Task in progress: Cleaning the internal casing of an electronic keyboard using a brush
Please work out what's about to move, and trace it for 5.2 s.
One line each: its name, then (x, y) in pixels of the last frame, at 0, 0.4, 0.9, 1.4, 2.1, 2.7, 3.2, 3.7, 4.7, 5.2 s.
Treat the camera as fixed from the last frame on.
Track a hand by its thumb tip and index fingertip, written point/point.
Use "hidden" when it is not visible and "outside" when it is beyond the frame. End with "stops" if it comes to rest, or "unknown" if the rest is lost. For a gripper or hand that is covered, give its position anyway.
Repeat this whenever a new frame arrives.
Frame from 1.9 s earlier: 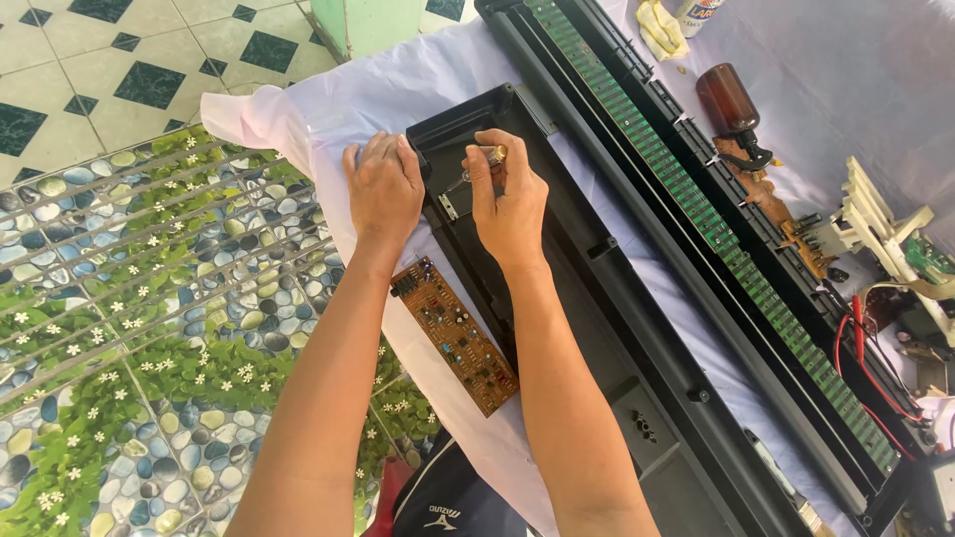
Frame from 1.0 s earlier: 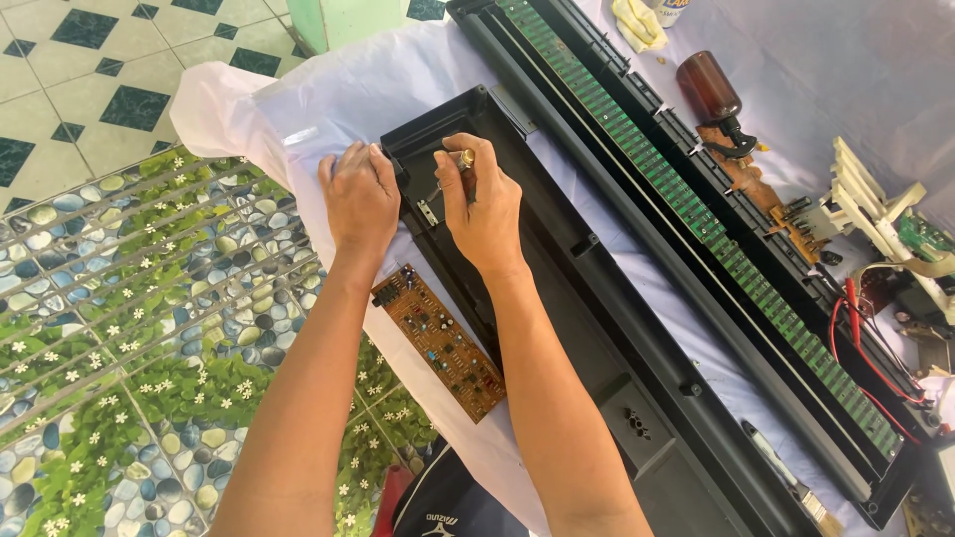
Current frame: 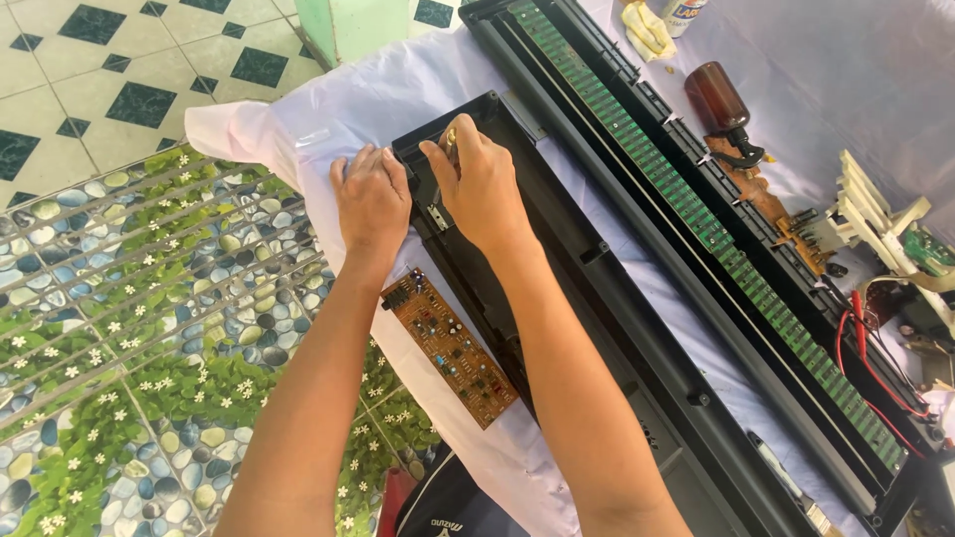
screwdriver with amber handle: (448, 145) (439, 164) hidden hidden hidden hidden hidden hidden hidden hidden
left hand: (388, 154)/(391, 154) (394, 157)/(394, 158) (389, 158)/(395, 155) (385, 158)/(392, 160) (394, 170)/(396, 159) (383, 162)/(394, 184) (384, 159)/(391, 166) (381, 159)/(388, 165) (392, 181)/(393, 169) (384, 163)/(397, 173)
right hand: (427, 142)/(443, 147) (426, 156)/(451, 147) (421, 169)/(433, 157) (420, 160)/(426, 147) (409, 108)/(436, 178) (444, 110)/(428, 138) (469, 111)/(441, 148) (473, 114)/(465, 164) (431, 142)/(442, 190) (459, 115)/(443, 159)

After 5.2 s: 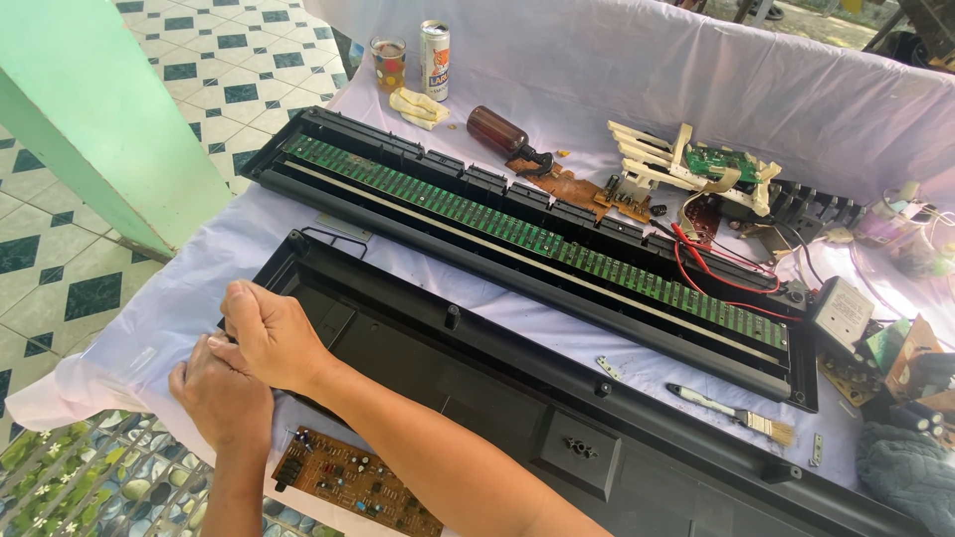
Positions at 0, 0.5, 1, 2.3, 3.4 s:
left hand: (216, 349)/(239, 347) (216, 341)/(230, 335) (249, 351)/(224, 325) (237, 346)/(210, 331) (237, 343)/(237, 339)
right hand: (236, 289)/(245, 331) (200, 323)/(227, 348) (198, 329)/(226, 364) (196, 307)/(248, 364) (212, 302)/(241, 339)

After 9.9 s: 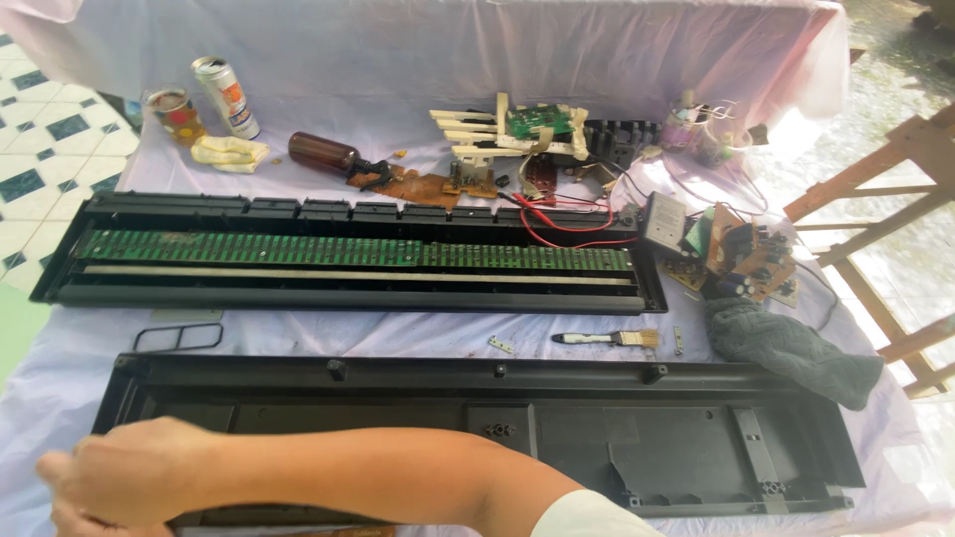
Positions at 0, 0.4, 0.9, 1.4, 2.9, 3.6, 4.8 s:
screwdriver with amber handle: hidden (158, 430) (269, 416) (280, 416) hidden (135, 495) hidden
left hand: (113, 488)/(97, 467) (87, 508)/(72, 490) (87, 503)/(69, 488) (91, 502)/(74, 483) stops
right hand: (90, 513)/(99, 503) (140, 410)/(125, 402) (168, 498)/(163, 487) (183, 493)/(194, 481) (278, 312)/(267, 307) (94, 467)/(68, 483) (68, 505)/(42, 524)

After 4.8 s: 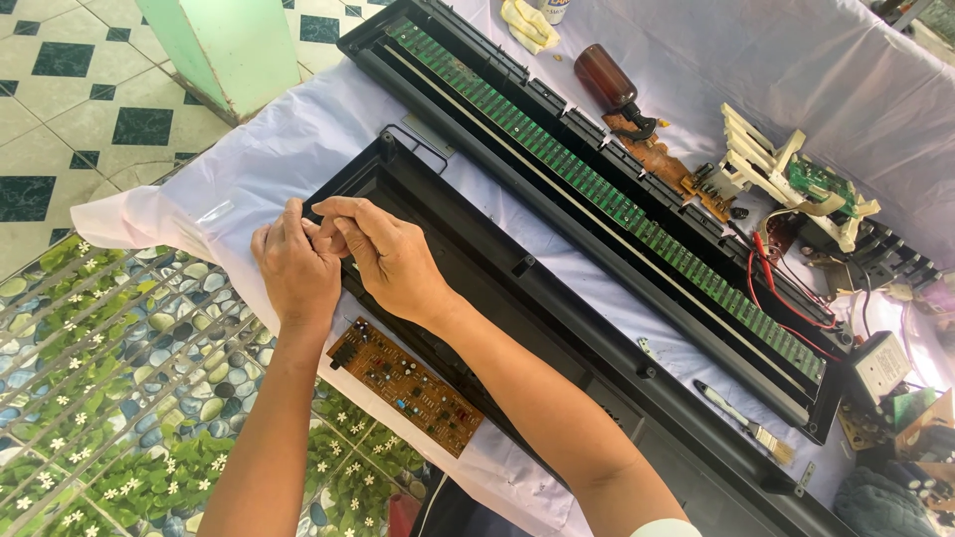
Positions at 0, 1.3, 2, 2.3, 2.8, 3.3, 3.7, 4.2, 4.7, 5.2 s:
right hand: (342, 220)/(320, 220) (354, 203)/(386, 244) (364, 183)/(378, 236) (381, 178)/(370, 230) (358, 181)/(358, 229) (377, 181)/(366, 225) (371, 176)/(361, 233) (362, 182)/(359, 243) (324, 200)/(362, 254) (348, 175)/(356, 229)

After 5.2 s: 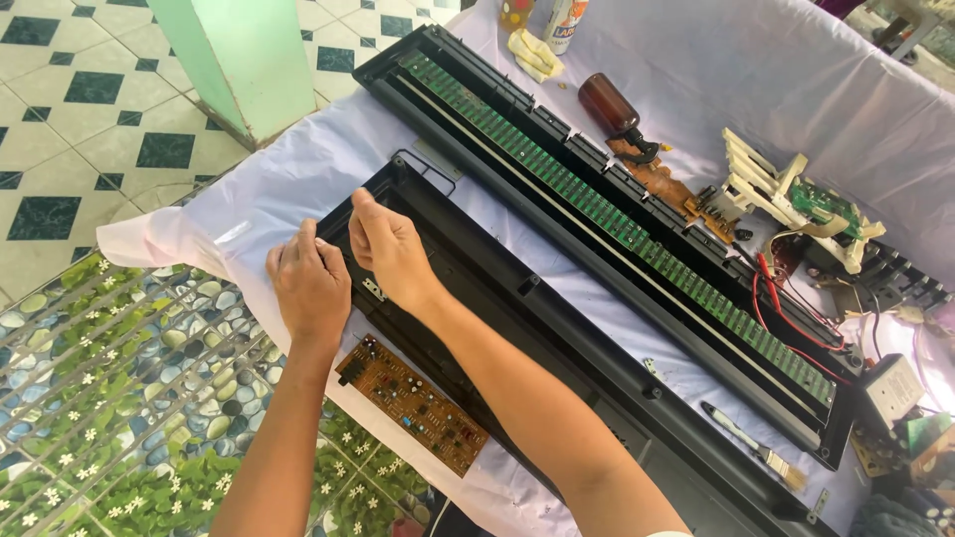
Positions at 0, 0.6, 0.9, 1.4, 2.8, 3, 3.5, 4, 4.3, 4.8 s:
right hand: (363, 198)/(368, 249) (377, 204)/(372, 253) (358, 206)/(371, 257) (364, 204)/(356, 257) (358, 217)/(382, 268) (376, 198)/(374, 246) (390, 197)/(377, 243) (367, 212)/(384, 272) (373, 206)/(382, 261) (360, 206)/(375, 266)

